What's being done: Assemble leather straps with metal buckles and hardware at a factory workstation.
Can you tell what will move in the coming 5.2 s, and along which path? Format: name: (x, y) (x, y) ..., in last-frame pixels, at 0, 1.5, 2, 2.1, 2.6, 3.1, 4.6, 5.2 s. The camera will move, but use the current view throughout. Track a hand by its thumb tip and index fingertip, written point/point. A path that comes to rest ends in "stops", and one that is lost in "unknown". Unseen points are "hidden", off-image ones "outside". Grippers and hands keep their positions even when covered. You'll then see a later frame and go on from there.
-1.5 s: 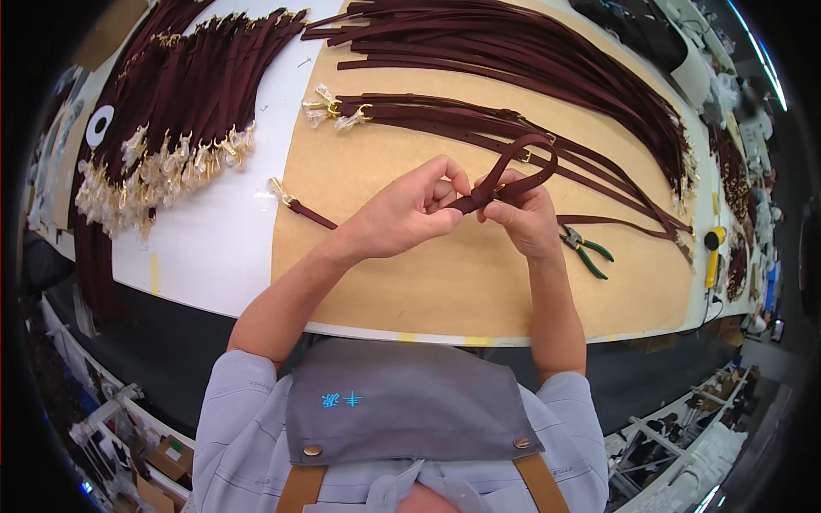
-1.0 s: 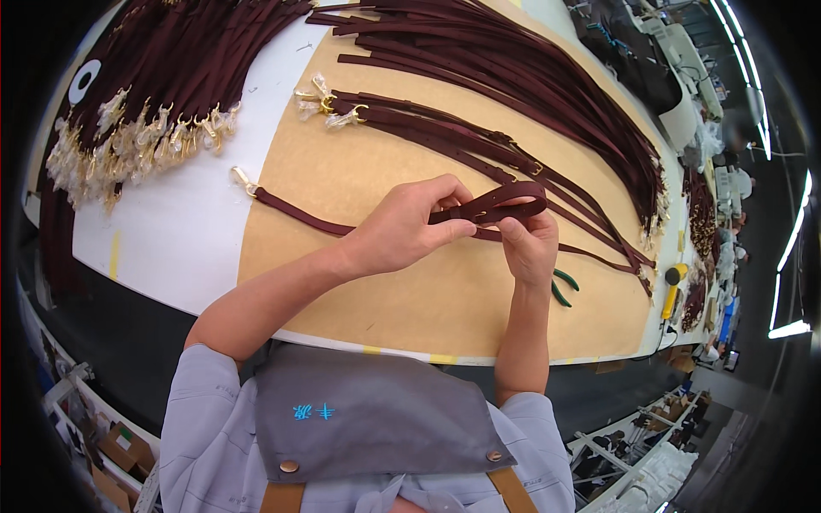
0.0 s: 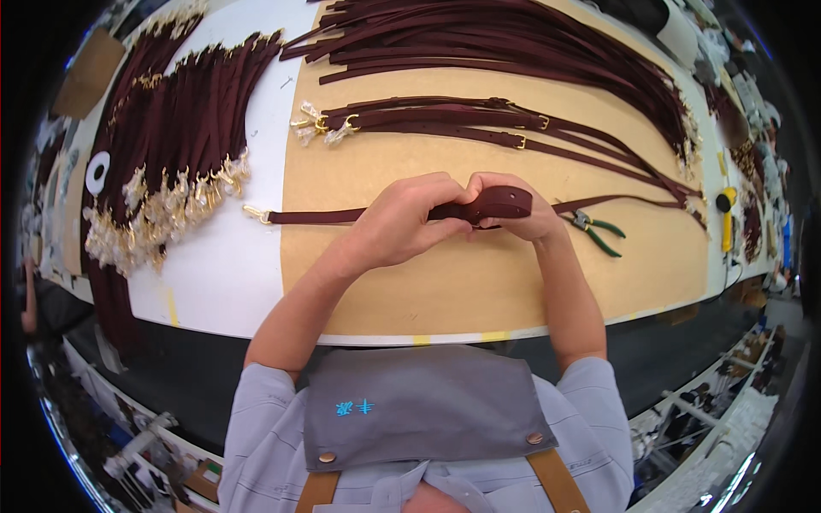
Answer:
assembled burgundy strap with gold buckle: (480, 215) (534, 194) (545, 202) (526, 204) (481, 199) (477, 198) (490, 213) (525, 199)
left hand: (464, 229)/(467, 208) (340, 156)/(371, 144) (435, 201)/(427, 210) (443, 202)/(435, 212) (425, 207)/(434, 202) (436, 211)/(441, 203) (437, 217)/(440, 213) (435, 204)/(439, 201)
right hand: (474, 223)/(477, 207) (535, 194)/(536, 202) (534, 211)/(536, 203) (497, 220)/(502, 197) (453, 206)/(459, 205) (447, 204)/(450, 199) (462, 215)/(468, 218) (451, 200)/(453, 205)

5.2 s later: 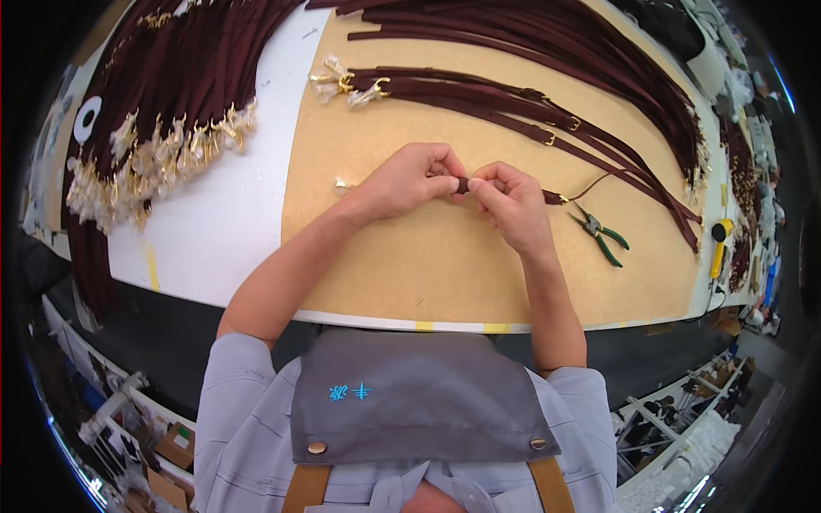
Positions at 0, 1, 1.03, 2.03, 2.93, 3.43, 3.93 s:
assembled burgundy strap with gold buckle: (549, 198) (555, 182) (556, 180) (510, 219) (511, 220) (519, 196) (522, 207)
left hand: (455, 187)/(459, 183) (458, 196)/(457, 180) (461, 197)/(458, 180) (477, 143)/(508, 155) (456, 147)/(483, 154) (402, 183)/(376, 179) (361, 137)/(343, 163)
right hand: (474, 185)/(474, 191) (480, 191)/(482, 199) (479, 191)/(480, 199) (486, 174)/(470, 163) (474, 166)/(456, 161) (425, 191)/(428, 190) (502, 166)/(495, 192)

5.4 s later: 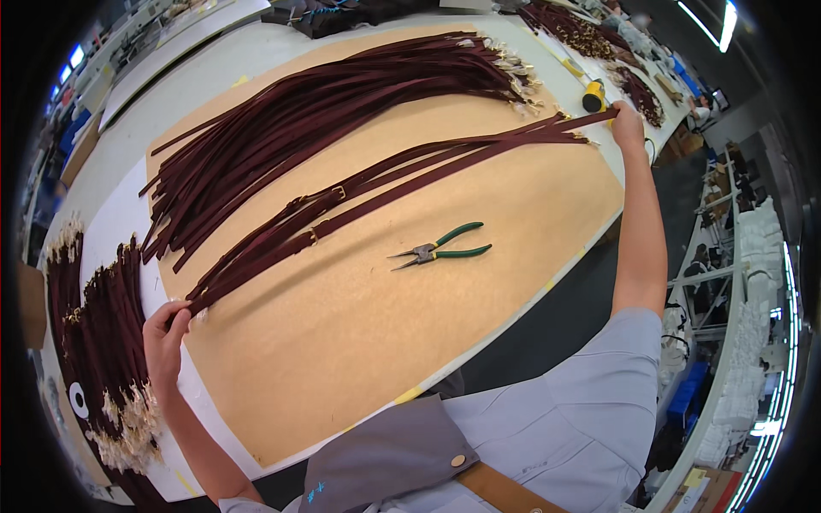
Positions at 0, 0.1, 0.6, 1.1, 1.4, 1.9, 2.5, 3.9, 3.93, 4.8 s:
assembled burgundy strap with gold buckle: (316, 235) (320, 230) (332, 229) (307, 230) stops
long burgundy strap with punched holes: hidden hidden hidden hidden hidden (384, 104) (349, 116) (394, 197) (391, 192) (370, 224)
green-handled pliers: (439, 250) (439, 250) (439, 250) (439, 250) (439, 250) (439, 250) (439, 250) (439, 250) (439, 250) (451, 206)
left hand: (189, 316)/(192, 313) (205, 306)/(206, 301) (186, 310)/(174, 292) (208, 298)/(196, 276) (206, 304)/(190, 279) (186, 305)/(171, 283) (247, 154)/(244, 153) (285, 317)/(292, 320) (259, 328)/(266, 328) (239, 356)/(241, 354)
right hand: (611, 115)/(606, 108) (581, 113)/(577, 100) (487, 153)/(495, 132) (460, 158)/(468, 135) (428, 137)/(431, 126) (379, 106)/(377, 104) (363, 117)/(362, 101) (459, 131)/(444, 115) (487, 123)/(472, 105) (461, 214)/(467, 195)

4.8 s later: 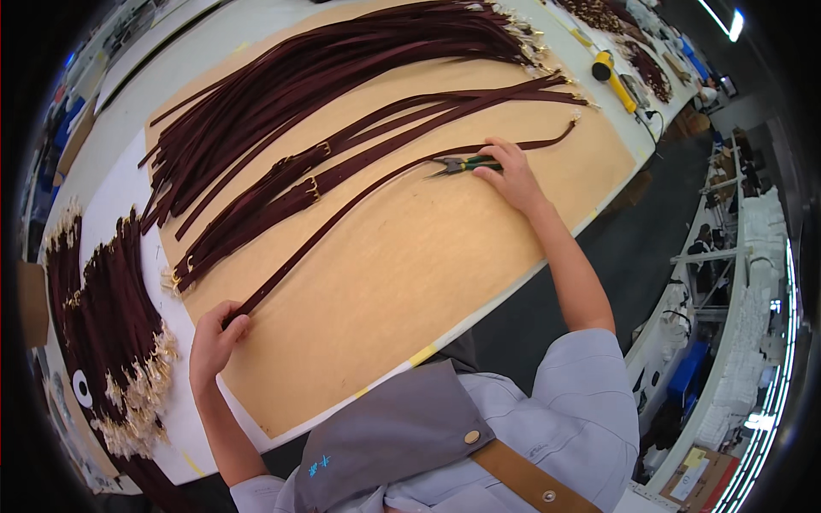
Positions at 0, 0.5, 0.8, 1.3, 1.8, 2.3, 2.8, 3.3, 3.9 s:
long burgundy strap with punched holes: (385, 180) (334, 196) (341, 230) (356, 222) (354, 211) (362, 238) (376, 230) (383, 222) (375, 218)
short burgundy strap with buckle and clasp: hidden hidden hidden hidden hidden hidden (149, 289) (185, 319) (226, 304)
green-handled pliers: (467, 164) (482, 178) (476, 174) stops
left hand: (246, 319)/(248, 317) (251, 316)/(260, 314) (277, 321)/(284, 310) (273, 338)/(265, 320) (274, 339)/(266, 324) (150, 283)/(150, 284) (126, 254)/(123, 258) (180, 331)/(179, 316) (181, 346)/(177, 332)
right hand: (477, 172)/(483, 154) (479, 187)/(482, 169) (331, 273)/(320, 260) (342, 244)/(345, 243) (341, 239)/(342, 237) (292, 289)/(300, 284) (296, 288)/(303, 282) (281, 238)/(291, 246) (296, 278)/(307, 274)

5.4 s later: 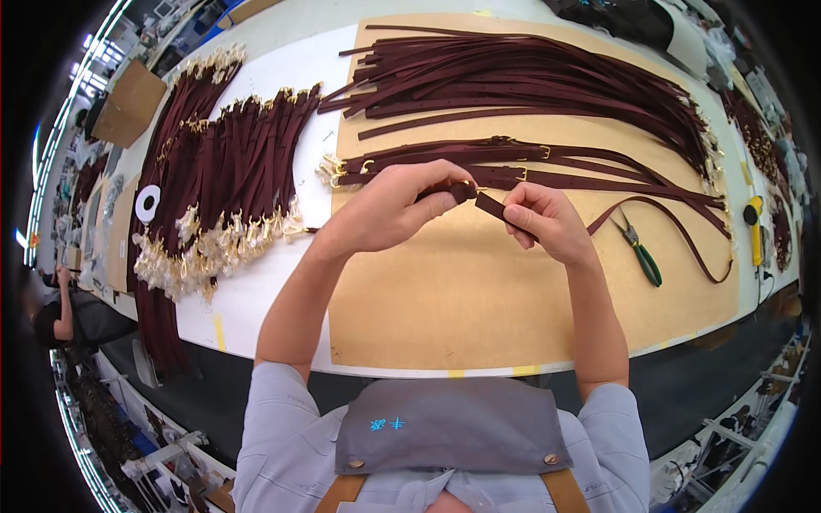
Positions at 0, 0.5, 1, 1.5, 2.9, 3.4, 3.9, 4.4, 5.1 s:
long burgundy strap with punched holes: (600, 221) (597, 219) (595, 213) (589, 213) (609, 204) (603, 217) (599, 219) (596, 223) (605, 192)
short burgundy strap with buckle and clasp: (385, 214) (386, 217) (398, 222) (391, 221) (436, 238) (434, 241) (431, 238) (429, 238) (426, 228)
left hand: (448, 200)/(466, 184) (470, 214)/(486, 188) (485, 222)/(494, 198) (477, 219)/(484, 194) (556, 222)/(546, 226) (551, 229)/(534, 232) (551, 232)/(535, 232) (550, 240)/(534, 238) (550, 228)/(537, 226)
right hand: (506, 209)/(509, 217) (501, 209)/(504, 218) (513, 215)/(512, 224) (511, 210)/(512, 219) (637, 187)/(611, 190) (611, 215)/(601, 205) (619, 212)/(603, 208) (628, 212)/(611, 209) (558, 232)/(557, 219)

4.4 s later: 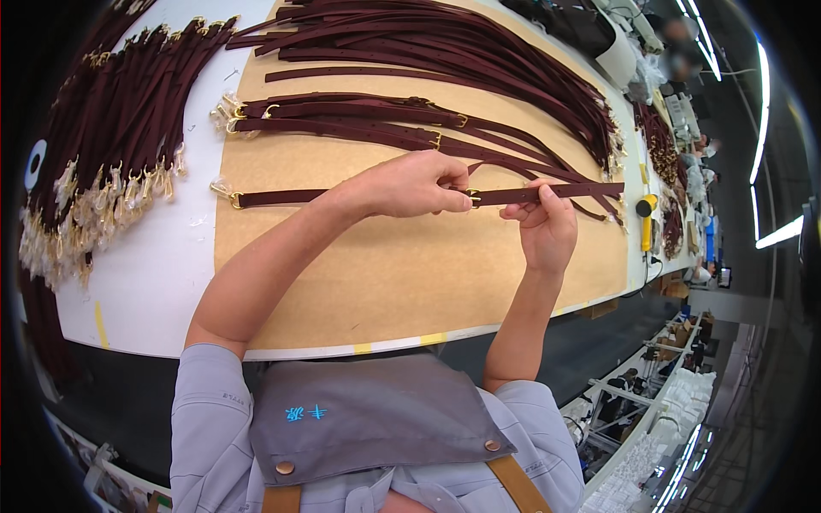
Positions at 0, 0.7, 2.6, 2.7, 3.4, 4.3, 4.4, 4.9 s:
long burgundy strap with punched holes: (516, 195) (528, 168) (467, 186) (464, 187) (497, 205) (493, 195) stops
short burgundy strap with buckle and clasp: (333, 196) (331, 186) (289, 209) (287, 210) (302, 215) stops
left hand: (468, 206)/(449, 204) (465, 195)/(450, 192) (415, 206)/(420, 210) (406, 201)/(411, 204) (401, 205)/(409, 206) (398, 212)/(404, 218) (397, 212)/(403, 218) (400, 206)/(407, 206)
right hand: (547, 189)/(531, 184) (479, 199)/(479, 186) (452, 190)/(460, 187) (445, 187)/(454, 184) (432, 199)/(442, 197) (428, 214)/(430, 212) (428, 214)/(432, 213) (424, 199)/(429, 198)

